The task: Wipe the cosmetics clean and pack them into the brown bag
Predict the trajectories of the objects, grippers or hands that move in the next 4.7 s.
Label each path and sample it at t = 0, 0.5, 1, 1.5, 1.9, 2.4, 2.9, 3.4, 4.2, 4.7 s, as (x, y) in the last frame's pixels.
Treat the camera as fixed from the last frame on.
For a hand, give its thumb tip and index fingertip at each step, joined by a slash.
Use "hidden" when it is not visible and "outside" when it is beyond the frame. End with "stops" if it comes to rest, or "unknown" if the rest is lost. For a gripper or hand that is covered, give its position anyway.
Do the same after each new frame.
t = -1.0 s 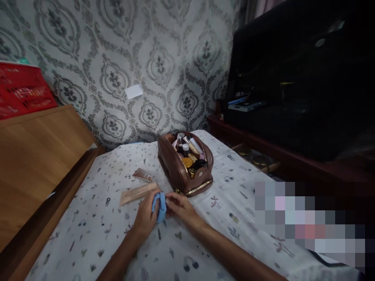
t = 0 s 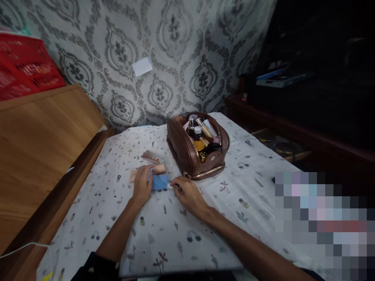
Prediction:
blue cloth: (159, 182) (152, 185) (150, 173) (153, 170) (162, 185) (159, 203) (168, 196) (161, 195) (162, 190) (144, 183)
shiny rose-gold tube: (151, 157) (151, 157) (156, 161) (162, 166) (168, 170) (167, 188) (174, 188) hidden hidden (160, 190)
left hand: (152, 172)/(155, 168) (149, 170)/(155, 166) (163, 155)/(163, 157) (164, 150)/(160, 153) (165, 163)/(164, 166) (158, 213)/(158, 193) (167, 202)/(168, 189) (163, 192)/(159, 193) (166, 201)/(161, 178) (145, 183)/(149, 178)
right hand: (176, 188)/(169, 188) (176, 187)/(171, 186) (176, 186)/(173, 184) (174, 189)/(172, 187) (173, 184)/(172, 170) (169, 195)/(165, 179) (168, 196)/(169, 189) (165, 199)/(166, 190) (165, 195)/(167, 182) (150, 203)/(149, 195)

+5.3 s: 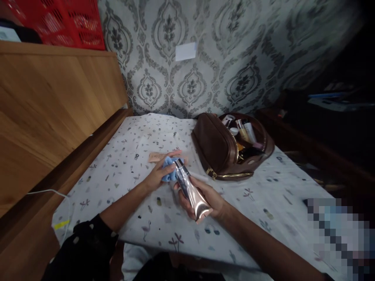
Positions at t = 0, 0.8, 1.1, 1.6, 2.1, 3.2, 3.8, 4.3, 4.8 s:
shiny rose-gold tube: (192, 191) (188, 178) (187, 186) (187, 192) (190, 188) (186, 189) (188, 187) (183, 186) (185, 186)
left hand: (176, 163)/(180, 155) (173, 161)/(173, 161) (174, 162)/(176, 162) (172, 161)/(176, 160) (173, 163)/(178, 160) (175, 166)/(178, 162) (174, 162)/(176, 160) (173, 159)/(173, 154) (175, 160)/(174, 156)
right hand: (188, 173)/(176, 187) (188, 172)/(178, 178) (187, 188)/(179, 175) (188, 189)/(179, 179) (188, 173)/(177, 178) (186, 186)/(178, 173) (187, 182)/(181, 180) (184, 181)/(177, 176) (181, 190)/(178, 180)

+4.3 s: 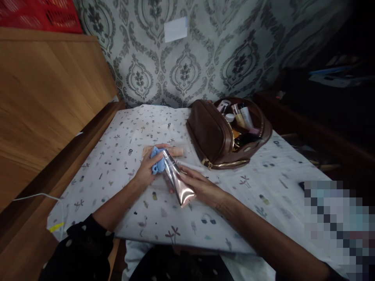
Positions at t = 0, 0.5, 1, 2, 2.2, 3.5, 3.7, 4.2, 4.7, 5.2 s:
blue cloth: (157, 161) (160, 163) (163, 166) (166, 168) (163, 166) (158, 170) (156, 167) (173, 169) (171, 156) (178, 136)
shiny rose-gold tube: (177, 180) (179, 179) (181, 179) (176, 173) (171, 174) (163, 159) (159, 158) (170, 152) (179, 149) (196, 137)
left hand: (164, 153)/(166, 147) (166, 154)/(167, 149) (166, 157)/(172, 159) (173, 161)/(173, 161) (169, 157)/(170, 162) (160, 151)/(162, 153) (160, 150)/(164, 151) (181, 160)/(181, 160) (176, 139)/(177, 144) (178, 112)/(188, 119)
right hand: (177, 175)/(171, 169) (174, 184)/(172, 173) (180, 181)/(174, 179) (176, 175)/(173, 175) (178, 171)/(179, 173) (183, 166)/(184, 159) (177, 172)/(175, 167) (181, 167)/(182, 166) (188, 166)/(188, 159) (223, 151)/(208, 158)

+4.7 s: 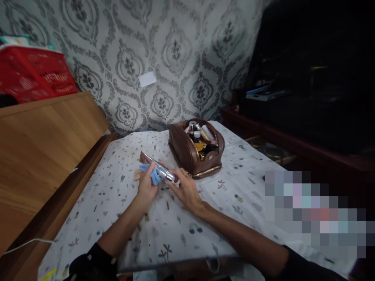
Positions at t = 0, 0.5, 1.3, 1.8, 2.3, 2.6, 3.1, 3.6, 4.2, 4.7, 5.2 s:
blue cloth: (153, 175) (154, 157) (187, 132) (185, 134) (185, 134) (185, 134) (184, 134) (184, 134) (183, 134) (181, 129) (171, 142)
shiny rose-gold tube: (158, 168) (166, 156) (250, 121) (226, 121) (209, 120) (202, 120) (193, 127) (192, 136) stops
left hand: (155, 160)/(157, 164) (151, 140)/(160, 144) (193, 132)/(190, 135) (187, 134)/(184, 137) (187, 133)/(186, 136) (186, 133)/(185, 136) (184, 133)/(183, 136) (183, 133)/(184, 137) (185, 133)/(187, 135) (185, 128)/(190, 124) (175, 140)/(178, 137)
right hand: (168, 181)/(168, 175) (180, 164)/(178, 171) (267, 127)/(261, 139) unknown

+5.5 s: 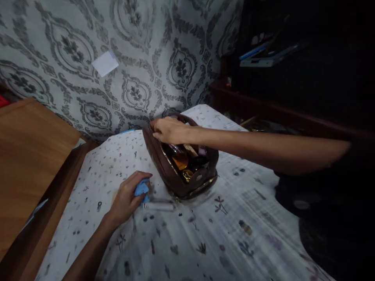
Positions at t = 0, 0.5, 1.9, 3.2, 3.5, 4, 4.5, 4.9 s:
blue cloth: (142, 190) (154, 220) (143, 224) (140, 235) (133, 225) (125, 215) (148, 225) (147, 199)
slim white cosmetic stick: (159, 206) (164, 211) (158, 223) (149, 224) (144, 220) (141, 216) (142, 208) (160, 196)
left hand: (145, 190)/(153, 180) (144, 215)/(159, 209) (146, 203)/(149, 208) (150, 222)/(156, 218) (143, 216)/(148, 207) (120, 197)/(133, 199) (148, 208)/(152, 207) (146, 173)/(154, 173)
right hand: (156, 137)/(157, 137) (157, 137)/(154, 129) (162, 238)/(162, 229) (149, 221)/(152, 208) (149, 219)/(153, 207) (153, 229)/(152, 225) (150, 227)/(152, 226) (162, 225)/(167, 217)

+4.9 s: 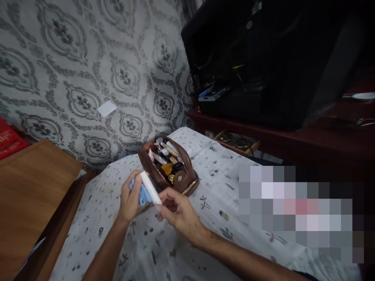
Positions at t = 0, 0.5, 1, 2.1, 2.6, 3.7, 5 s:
blue cloth: (142, 194) (146, 152) (143, 149) (144, 151) (145, 151) (135, 211) (139, 214)
slim white cosmetic stick: (151, 189) (184, 170) (173, 160) (158, 160) hidden hidden hidden
left hand: (140, 174)/(146, 177) (149, 150)/(150, 150) (149, 147)/(147, 146) (149, 147)/(147, 147) (148, 146)/(148, 147) (137, 208)/(137, 207) (142, 207)/(143, 212)
right hand: (153, 207)/(157, 205) (186, 182)/(189, 189) (175, 169)/(178, 166) (160, 160)/(161, 166) (157, 161)/(152, 164) (145, 210)/(141, 205) (144, 223)/(143, 214)

